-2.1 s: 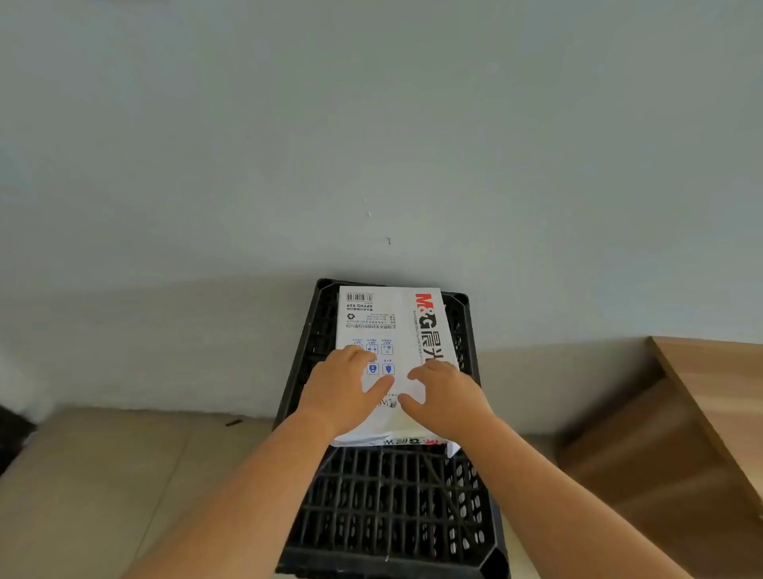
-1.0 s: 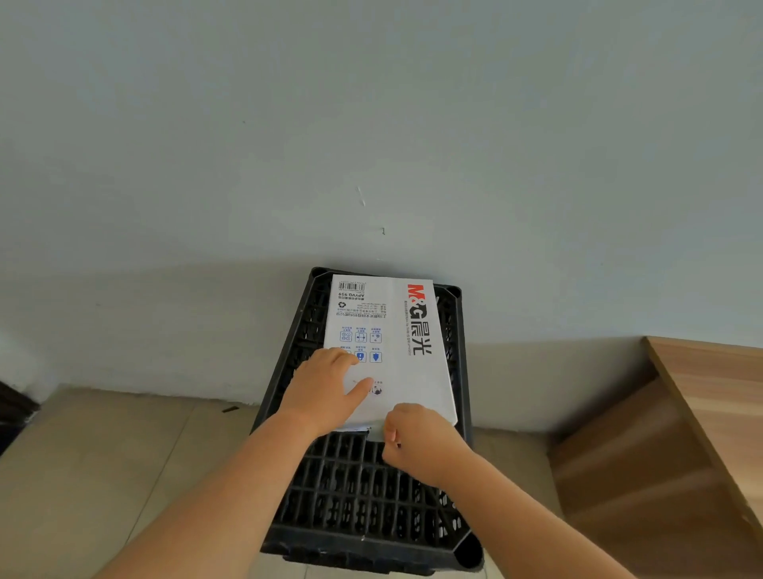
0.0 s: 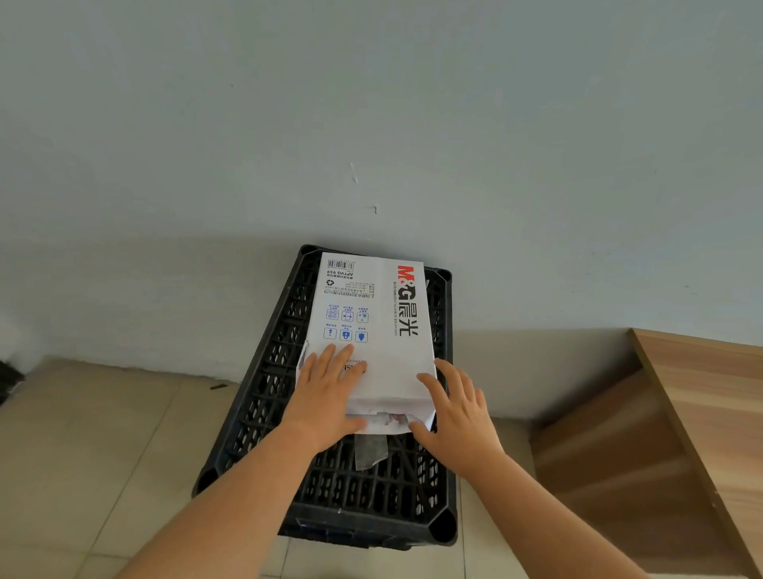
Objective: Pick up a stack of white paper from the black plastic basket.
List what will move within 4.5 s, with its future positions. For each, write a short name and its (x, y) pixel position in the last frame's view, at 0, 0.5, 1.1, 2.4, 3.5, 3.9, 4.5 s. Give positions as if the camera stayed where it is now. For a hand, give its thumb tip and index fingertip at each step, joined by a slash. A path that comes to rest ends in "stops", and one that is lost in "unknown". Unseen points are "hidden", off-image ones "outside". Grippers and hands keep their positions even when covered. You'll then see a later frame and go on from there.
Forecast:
left hand: (367, 415)/(364, 356) (369, 417)/(371, 357) (375, 414)/(375, 360) (362, 400)/(359, 386) (348, 388)/(352, 385) (341, 387)/(354, 382) (340, 403)/(356, 385)
right hand: (411, 418)/(420, 375) (432, 425)/(449, 374) (415, 411)/(427, 373) (392, 356)/(405, 319) (391, 368)/(405, 328) (392, 366)/(405, 327) (384, 391)/(391, 343)

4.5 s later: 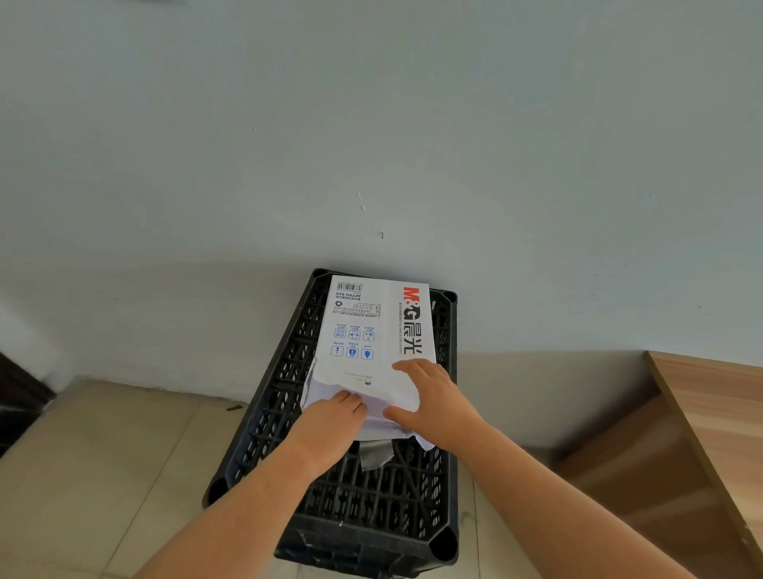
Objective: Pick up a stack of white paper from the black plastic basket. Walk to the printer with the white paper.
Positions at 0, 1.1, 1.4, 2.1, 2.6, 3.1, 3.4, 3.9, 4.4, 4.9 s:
white M&G paper ream package: (374, 349) (372, 366) (372, 366) (372, 366) (372, 366) (372, 366) (372, 366) (372, 366) hidden hidden
stack of white paper: (374, 420) (365, 465) (366, 482) outside outside outside outside hidden hidden hidden
left hand: (345, 417)/(361, 401) (339, 493)/(348, 484) (308, 457)/(306, 440) outside/(297, 545) outside outside outside outside unknown
right hand: (386, 404)/(394, 358) (431, 477)/(428, 467) (434, 504)/(428, 488) outside outside outside outside unknown

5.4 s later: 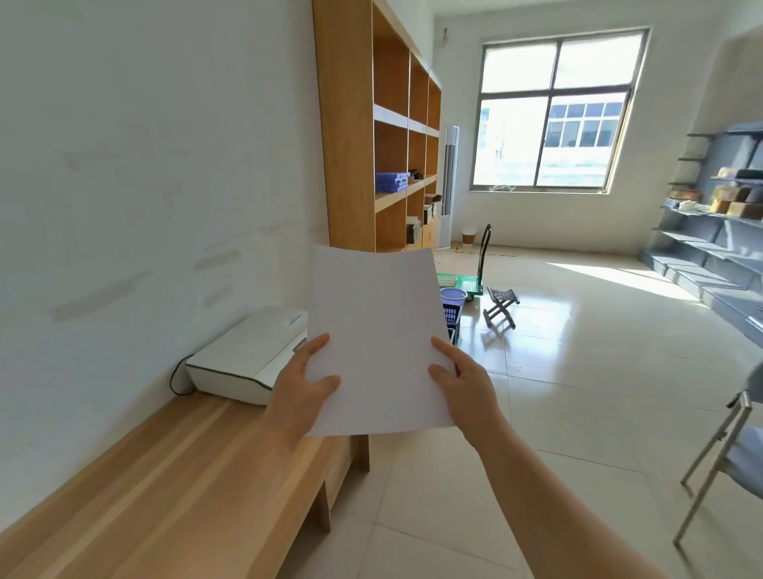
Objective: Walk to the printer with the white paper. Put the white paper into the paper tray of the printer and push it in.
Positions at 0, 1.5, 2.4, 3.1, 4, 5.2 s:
stack of white paper: (377, 341) (414, 250) (332, 296) (348, 333) (365, 361) (341, 366)
left hand: (335, 374)/(329, 333) (404, 265)/(395, 249) (331, 311)/(314, 302) (351, 343)/(334, 344) (370, 372)/(355, 375) (335, 384)/(324, 386)
right hand: (434, 366)/(433, 338) (437, 256)/(432, 246) (350, 289)/(339, 285) (360, 322)/(349, 322) (383, 351)/(373, 353) (354, 352)/(345, 353)

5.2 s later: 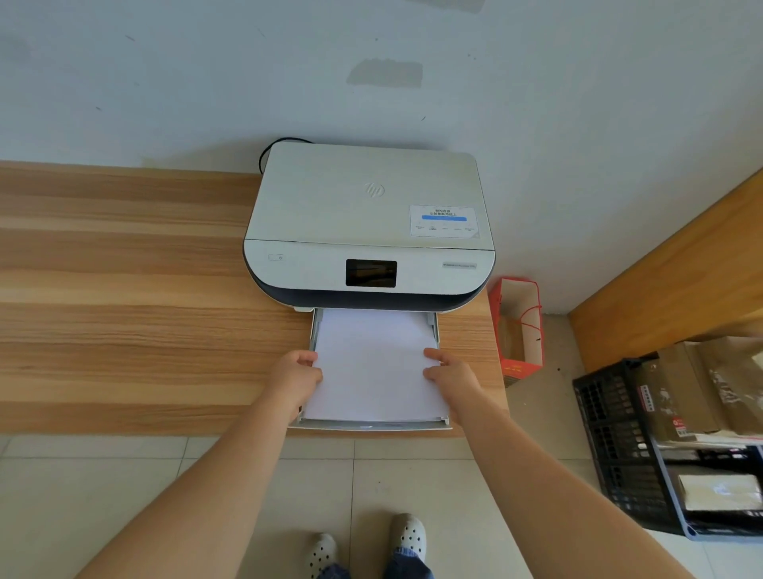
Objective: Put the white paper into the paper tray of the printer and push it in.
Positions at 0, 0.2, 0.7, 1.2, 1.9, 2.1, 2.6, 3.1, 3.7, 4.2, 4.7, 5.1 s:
left hand: (316, 376)/(316, 355) (315, 368)/(315, 348) (314, 360)/(315, 348) (315, 363)/(314, 354) (335, 407)/(357, 364) (336, 410)/(359, 364) (337, 412)/(357, 365) (337, 412)/(362, 364) (336, 411)/(360, 367) (313, 338)/(305, 341) (313, 341)/(309, 353) (312, 341)/(310, 354)
right hand: (428, 374)/(423, 353) (426, 365)/(420, 345) (434, 362)/(430, 346) (439, 372)/(435, 365) (404, 414)/(384, 360) (401, 417)/(383, 362) (398, 416)/(386, 363) (397, 418)/(390, 361) (398, 417)/(391, 362) (446, 330)/(445, 344) (440, 348)/(438, 355) (441, 351)/(436, 355)

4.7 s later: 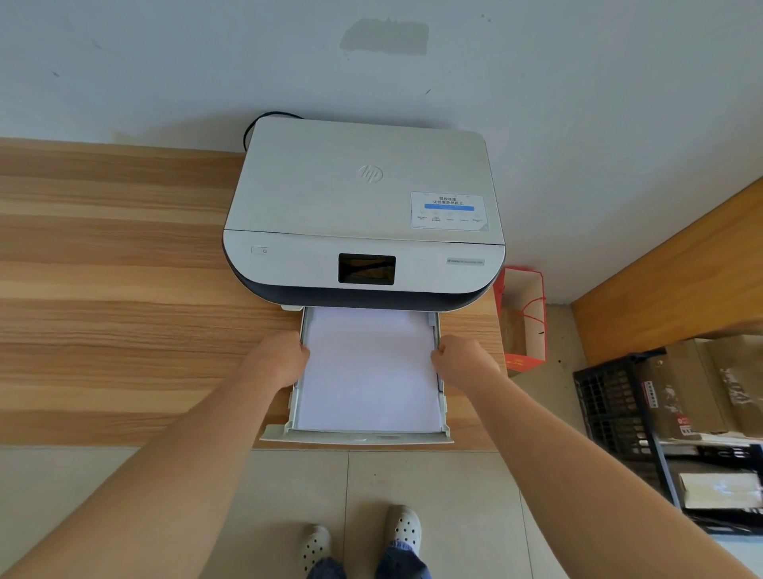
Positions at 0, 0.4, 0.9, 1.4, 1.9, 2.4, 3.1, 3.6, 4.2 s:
stack of white paper: (370, 368) (370, 368) (370, 368) (370, 368) (370, 368) (370, 368) (366, 370) (366, 366) (371, 337)
printer paper tray: (370, 375) (368, 374) (368, 373) (368, 374) (368, 374) (368, 375) (365, 378) (365, 374) (370, 347)
left hand: (303, 343)/(298, 356) (301, 343)/(299, 358) (302, 342)/(300, 357) (302, 342)/(302, 355) (302, 344)/(303, 355) (302, 345)/(305, 355) (349, 453)/(347, 400) (333, 446)/(330, 392) (341, 376)/(332, 311)
right hand: (442, 352)/(440, 358) (443, 354)/(438, 359) (441, 351)/(438, 361) (442, 352)/(438, 358) (442, 352)/(437, 358) (445, 356)/(438, 357) (383, 440)/(394, 400) (387, 436)/(388, 378) (397, 379)/(401, 317)

